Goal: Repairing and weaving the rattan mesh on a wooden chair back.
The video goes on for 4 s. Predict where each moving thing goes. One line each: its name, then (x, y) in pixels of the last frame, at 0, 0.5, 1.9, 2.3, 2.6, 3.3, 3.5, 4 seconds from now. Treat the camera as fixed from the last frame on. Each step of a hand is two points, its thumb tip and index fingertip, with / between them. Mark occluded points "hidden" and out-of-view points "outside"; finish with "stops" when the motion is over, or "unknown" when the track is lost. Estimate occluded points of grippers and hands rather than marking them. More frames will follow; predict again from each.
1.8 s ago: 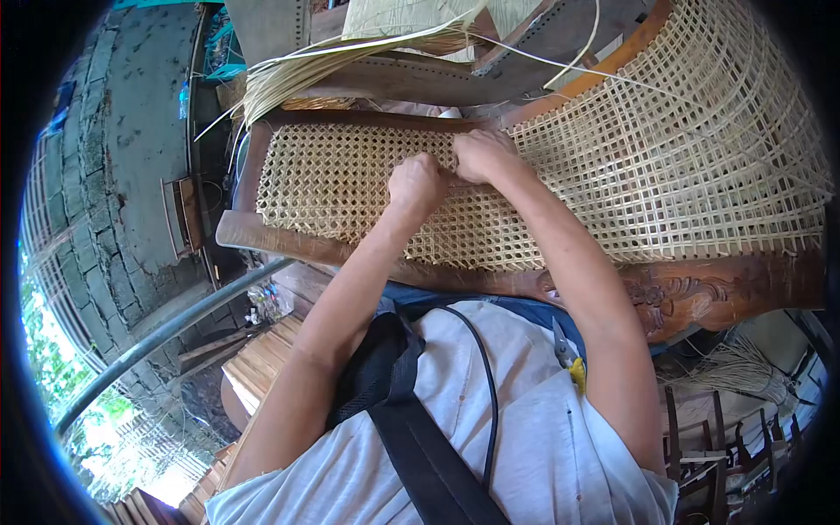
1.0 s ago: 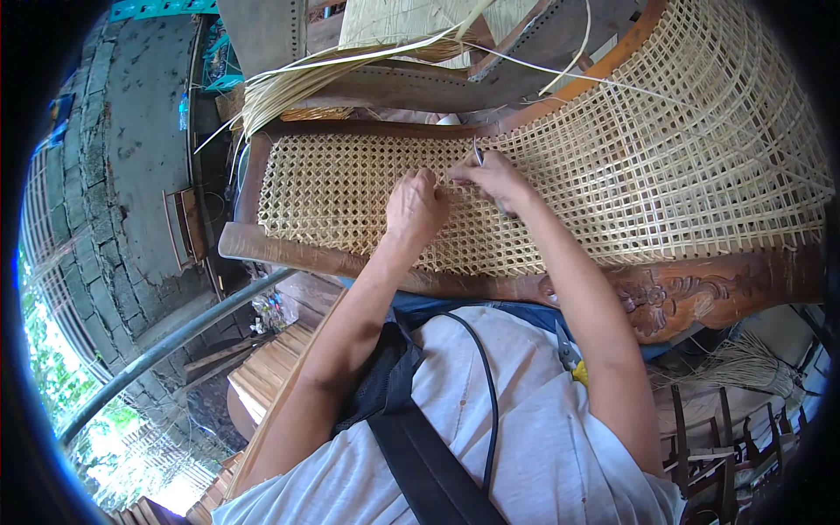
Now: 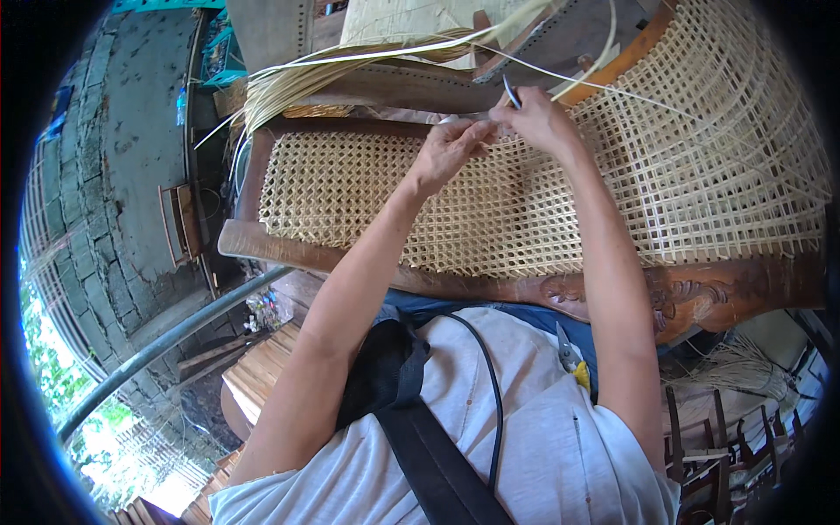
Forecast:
small metal weaving blade: (511, 93) (472, 171) hidden hidden hidden (473, 164) (462, 159) hidden
left hand: (486, 124)/(497, 129) (447, 167)/(434, 167) (465, 174)/(450, 171) (456, 177)/(445, 171) (470, 148)/(468, 132) (456, 161)/(438, 162) (456, 156)/(437, 162) (454, 164)/(435, 164)
right hand: (492, 112)/(502, 115) (490, 166)/(487, 159) (506, 136)/(519, 125) (512, 128)/(515, 119) (531, 102)/(537, 102) (493, 152)/(487, 150) (477, 154)/(472, 152) (481, 146)/(476, 146)

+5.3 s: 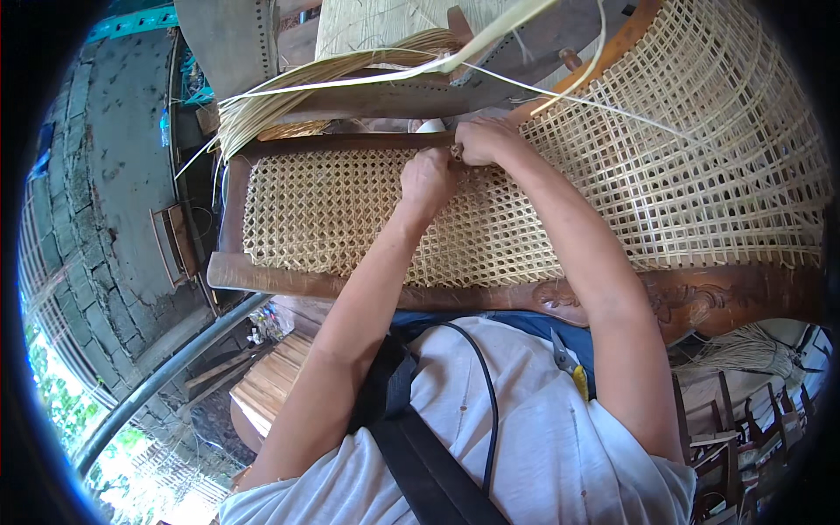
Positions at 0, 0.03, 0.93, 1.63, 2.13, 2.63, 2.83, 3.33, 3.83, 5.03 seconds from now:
small metal weaving blade: (457, 150) (457, 149) (462, 137) (481, 96) (473, 147) hidden hidden hidden hidden (491, 136)
short thin rattan strand: hidden hidden (454, 158) (475, 133) hidden hidden hidden (471, 116) hidden (454, 133)
left hand: (455, 168)/(445, 164) (456, 168)/(448, 164) (444, 176)/(441, 163) (446, 158)/(443, 145) (452, 150)/(435, 152) (449, 154)/(435, 148) (463, 157)/(448, 149) (474, 139)/(462, 133) (460, 139)/(447, 138) (464, 146)/(452, 155)
right hand: (470, 148)/(463, 145) (471, 149)/(465, 146) (452, 153)/(462, 149) (484, 111)/(490, 107) (491, 139)/(490, 135) (474, 139)/(471, 134) (475, 139)/(474, 132) (491, 103)/(508, 96) (492, 133)/(484, 129) (482, 138)/(485, 131)

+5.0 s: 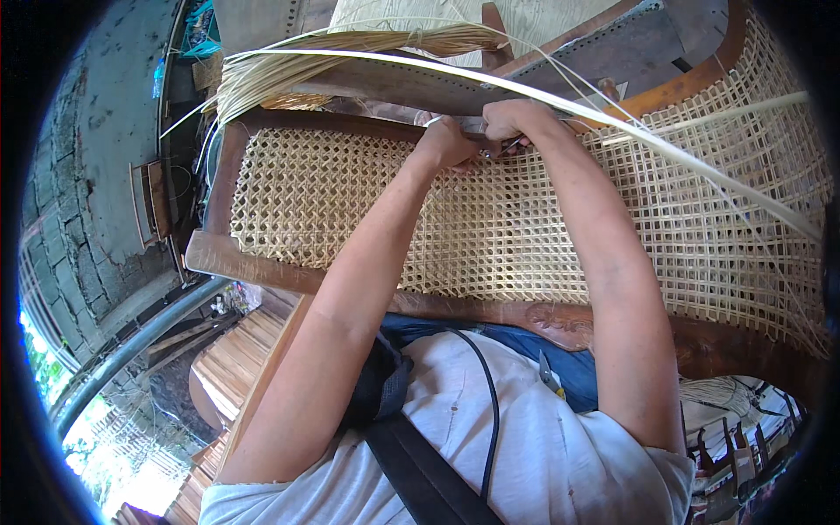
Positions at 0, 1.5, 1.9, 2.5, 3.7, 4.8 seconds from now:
small metal weaving blade: (507, 144) (541, 118) (515, 177) hidden hidden (464, 112)
yellow-handled cutters: (551, 379) (551, 379) (547, 384) (551, 213) (526, 195) (528, 370)
short thin rattan strand: (470, 134) (506, 133) (506, 133) (509, 132) (502, 132) hidden
left hand: (479, 150)/(464, 157) (532, 191)/(537, 178) (523, 194)/(530, 206) (498, 136)/(486, 136) (492, 146)/(483, 138) (480, 134)/(461, 130)
right hand: (497, 144)/(501, 139) (552, 126)/(557, 129) (547, 386)/(554, 371) (528, 190)/(525, 187) (507, 167)/(503, 160) (527, 385)/(536, 368)

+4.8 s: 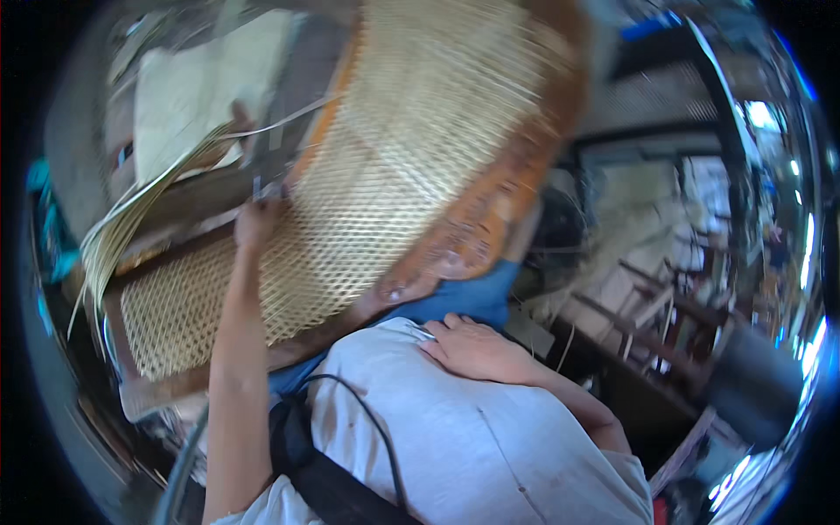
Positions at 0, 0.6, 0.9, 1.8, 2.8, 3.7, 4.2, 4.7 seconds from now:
small metal weaving blade: (257, 190) (284, 287) (278, 322) (265, 317) (181, 226) (175, 215) (246, 176) (237, 304)
yellow-handled cutters: (423, 335) (477, 357) stops
tied bundle of rattan strips: (136, 203) (136, 203) (136, 203) (136, 203) (186, 234) (186, 229) (187, 216) (204, 267)
long rattan strip: hidden hidden hidden hidden (307, 204) (337, 203) (536, 229) (516, 275)
left hand: (276, 198)/(265, 206) (293, 295)/(288, 322) (290, 330)/(282, 356) (284, 319)/(294, 341) (190, 243)/(190, 220) (201, 240)/(185, 220) (224, 220)/(217, 192) (258, 316)/(252, 307)
right hand: (435, 347)/(434, 329) (526, 249)/(520, 252) (488, 247)/(488, 245) (546, 258)/(525, 261) (318, 205)/(314, 199) (365, 179)/(361, 182) (735, 277)/(732, 281) (742, 332)/(736, 336)

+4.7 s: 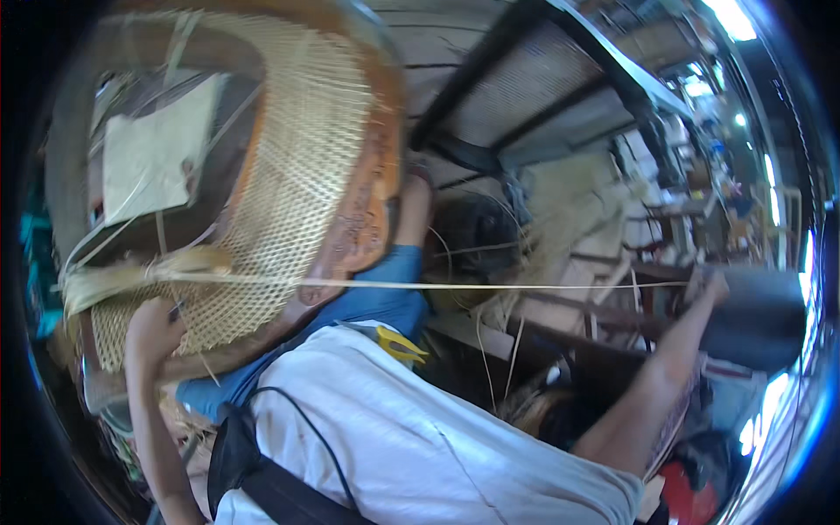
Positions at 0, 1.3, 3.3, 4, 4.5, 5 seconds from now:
small metal weaving blade: (175, 312) (454, 223) (62, 280) (70, 293) (174, 268) (154, 289)
tied bundle of rattan strips: (147, 274) (148, 282) (149, 270) (136, 292) (141, 277) (148, 278)
long rattan strip: (453, 286) (497, 230) (463, 307) (593, 267) hidden hidden
left hand: (190, 321)/(187, 317) (468, 254)/(465, 251) (69, 300)/(64, 290) (85, 298)/(83, 272) (183, 275)/(184, 285) (164, 294)/(171, 295)
right hand: (704, 261)/(700, 269) (554, 202)/(542, 207) (607, 200)/(601, 200) (757, 215)/(763, 218) (466, 291)/(470, 292) (228, 276)/(231, 267)

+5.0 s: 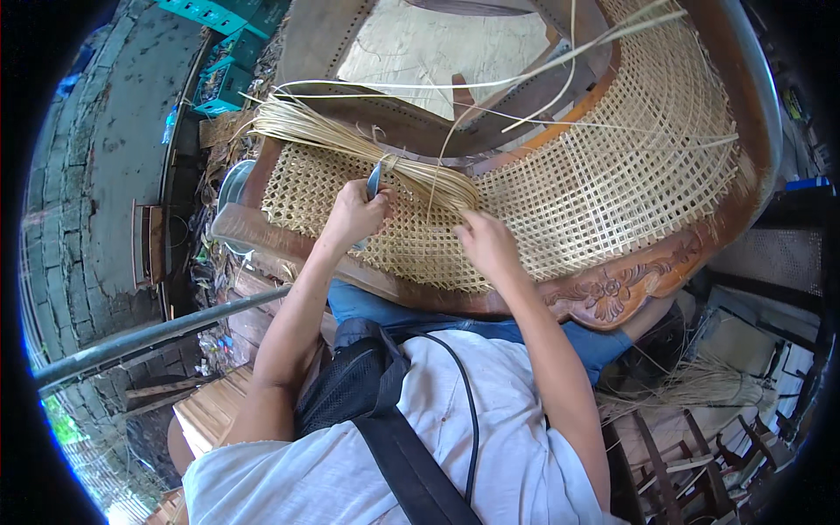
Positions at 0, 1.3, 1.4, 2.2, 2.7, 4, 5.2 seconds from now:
small metal weaving blade: (374, 181) (707, 353) (708, 356) (436, 155) (505, 228) (710, 393) (375, 176)
long rattan strip: (462, 213) (717, 381) (718, 391) (707, 333) (658, 464) (759, 414) hidden
left hand: (383, 195)/(388, 198) (702, 398)/(700, 393) (700, 401)/(698, 396) (449, 191)/(446, 195) (528, 290)/(547, 249) (698, 436)/(736, 396) (399, 195)/(407, 182)
right hand: (462, 229)/(467, 221) (732, 405)/(730, 388) (725, 393)/(722, 374) (770, 422)/(774, 421) (747, 460)/(742, 458) unknown

